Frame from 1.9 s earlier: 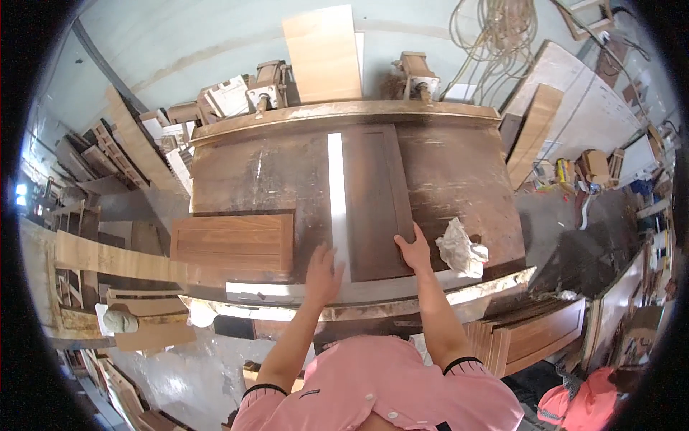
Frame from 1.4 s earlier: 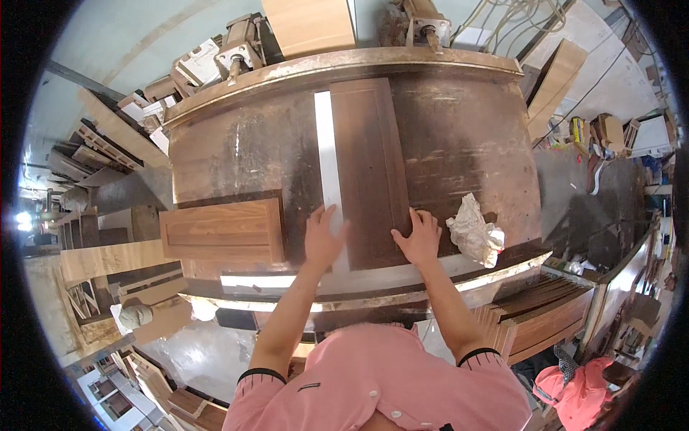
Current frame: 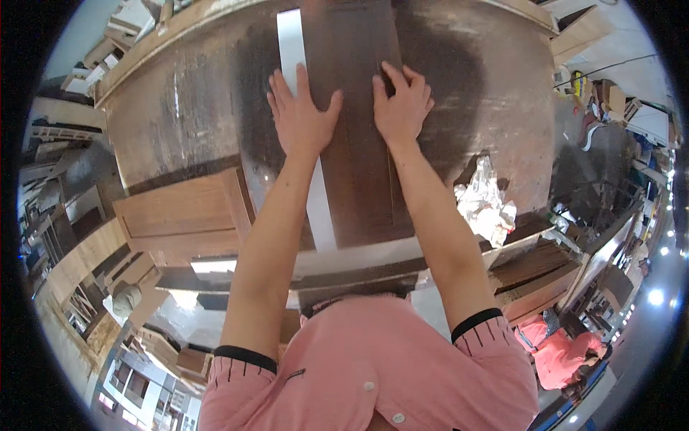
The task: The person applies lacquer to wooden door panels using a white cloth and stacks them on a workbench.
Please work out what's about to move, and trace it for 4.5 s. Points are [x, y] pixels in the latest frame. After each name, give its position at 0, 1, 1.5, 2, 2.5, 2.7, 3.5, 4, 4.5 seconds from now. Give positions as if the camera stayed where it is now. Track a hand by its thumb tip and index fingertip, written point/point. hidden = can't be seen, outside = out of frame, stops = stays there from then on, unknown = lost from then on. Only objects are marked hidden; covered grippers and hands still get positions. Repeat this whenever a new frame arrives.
brown wooden door panel: [357, 113] [356, 116] [356, 117] [357, 116] [359, 119] [361, 124] [349, 134] [174, 232] [167, 227]
left hand: [337, 93]/[297, 64] [335, 95]/[298, 67] [335, 96]/[297, 67] [335, 94]/[299, 65] [332, 139]/[303, 109] [338, 185]/[310, 156] [342, 150]/[340, 128] [196, 246]/[203, 227] [160, 253]/[160, 247]
right hand: [378, 81]/[388, 66] [376, 84]/[384, 68] [375, 85]/[385, 68] [376, 85]/[386, 68] [383, 175]/[413, 146] [386, 187]/[409, 169] [395, 265]/[380, 248] [280, 212]/[294, 173] [256, 192]/[267, 154]

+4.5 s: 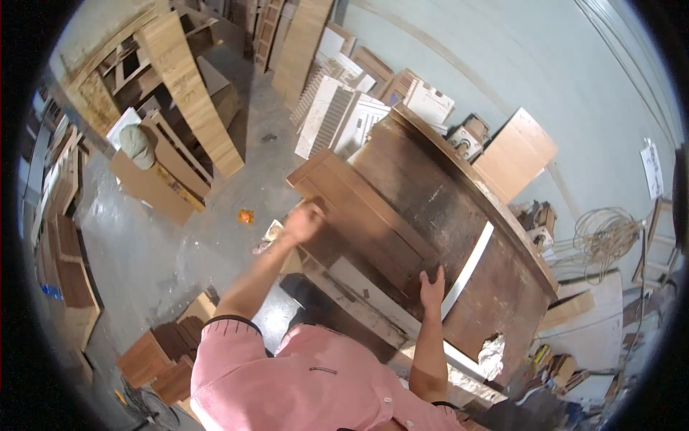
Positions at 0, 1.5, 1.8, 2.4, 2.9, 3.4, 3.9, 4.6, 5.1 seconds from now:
brown wooden door panel: [366, 221] [390, 232] stops
brown wooden door panel: hidden outside outside outside [486, 340] [472, 289] [473, 284] [469, 285] [467, 287]
left hand: [322, 216]/[319, 211] [413, 327]/[421, 314] [418, 324]/[420, 309] [415, 323]/[417, 314] [413, 333]/[421, 324] [439, 308]/[439, 296] [450, 297]/[452, 277] [478, 269]/[481, 242] [477, 269]/[480, 244]
right hand: [421, 272]/[440, 263] outside outside outside [469, 378]/[475, 378] [465, 325]/[477, 321] [462, 326]/[476, 316] [492, 275]/[498, 273] [490, 276]/[496, 274]

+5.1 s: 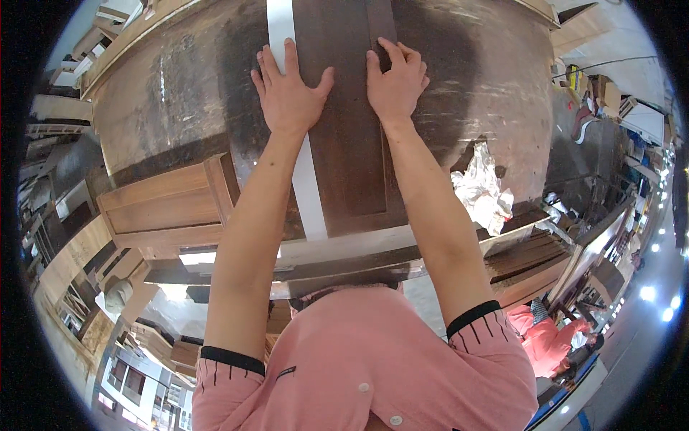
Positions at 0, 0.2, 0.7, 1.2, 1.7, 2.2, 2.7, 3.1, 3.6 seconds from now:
brown wooden door panel: [350, 102] [351, 100] [345, 99] [349, 110] [375, 129] [326, 136] [210, 226] [164, 233] [157, 209]
left hand: [329, 70]/[288, 38] [328, 68]/[286, 37] [326, 71]/[285, 41] [305, 98]/[273, 71] [305, 121]/[299, 98] [311, 100]/[322, 93] [192, 235]/[205, 204] [171, 247]/[179, 227] [158, 238]/[165, 222]
right hand: [372, 56]/[384, 41] [373, 54]/[386, 39] [370, 56]/[384, 41] [366, 135]/[402, 108] [401, 157]/[422, 130] [371, 234]/[410, 225] [367, 250]/[375, 224] [244, 205]/[249, 187] [240, 191]/[251, 152]

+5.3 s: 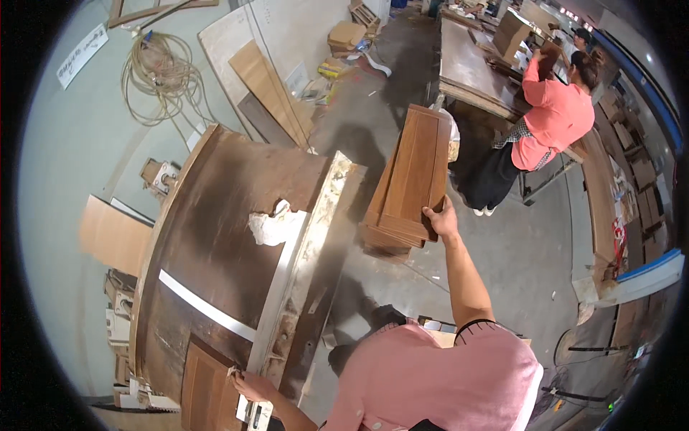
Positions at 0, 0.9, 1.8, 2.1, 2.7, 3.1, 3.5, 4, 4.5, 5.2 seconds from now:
brown wooden door panel: [418, 172] [249, 237] [217, 275] stops
left hand: [242, 372]/[237, 372] [249, 358]/[236, 356] [228, 309]/[215, 310] [204, 289]/[192, 291] [200, 276]/[182, 280] stops
right hand: [424, 207]/[438, 192] [288, 255]/[288, 230] [252, 282]/[241, 266] [219, 261]/[213, 243] [200, 251]/[198, 242] stops

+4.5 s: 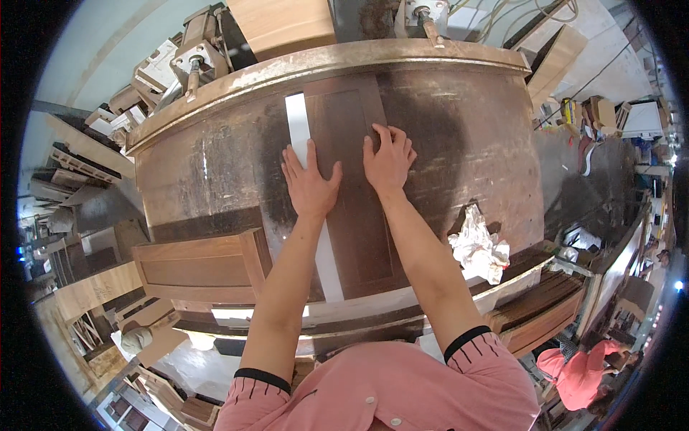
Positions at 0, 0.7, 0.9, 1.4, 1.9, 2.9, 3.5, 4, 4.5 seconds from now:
brown wooden door panel: [352, 181] [353, 182] [354, 183] [353, 185] [356, 185] [360, 193] [329, 195] [324, 214] [253, 255]
right hand: [370, 141]/[379, 127] [370, 140]/[380, 126] [371, 140]/[381, 126] [371, 140]/[380, 126] [371, 139]/[381, 126] [388, 244]/[409, 220] [376, 303]/[370, 274] [392, 292]/[395, 274] [432, 312]/[402, 294]

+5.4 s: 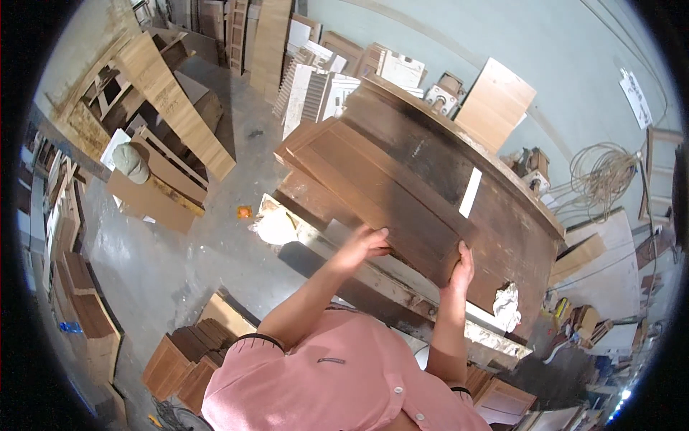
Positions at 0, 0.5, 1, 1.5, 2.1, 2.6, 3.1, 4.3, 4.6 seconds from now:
brown wooden door panel: [379, 199] [361, 181] [355, 188] [358, 183] [350, 177] stops
silver metal strip: [470, 194] [470, 194] [470, 194] [470, 194] [482, 223] [480, 228] [472, 228] [451, 218] [451, 218]
left hand: [386, 229]/[389, 225] [365, 202]/[368, 210] [347, 201]/[346, 208] [348, 208]/[349, 212] [351, 229]/[349, 226] [352, 230]/[348, 230] [352, 230]/[348, 230] [368, 243]/[363, 238] [411, 258]/[411, 250]
right hand: [464, 242]/[460, 235] [444, 201]/[446, 202] [400, 247]/[417, 231] [402, 245]/[415, 232] [424, 274]/[441, 264] [432, 278]/[448, 269] [433, 279]/[450, 273] [474, 416]/[469, 418] [476, 418]/[470, 419]

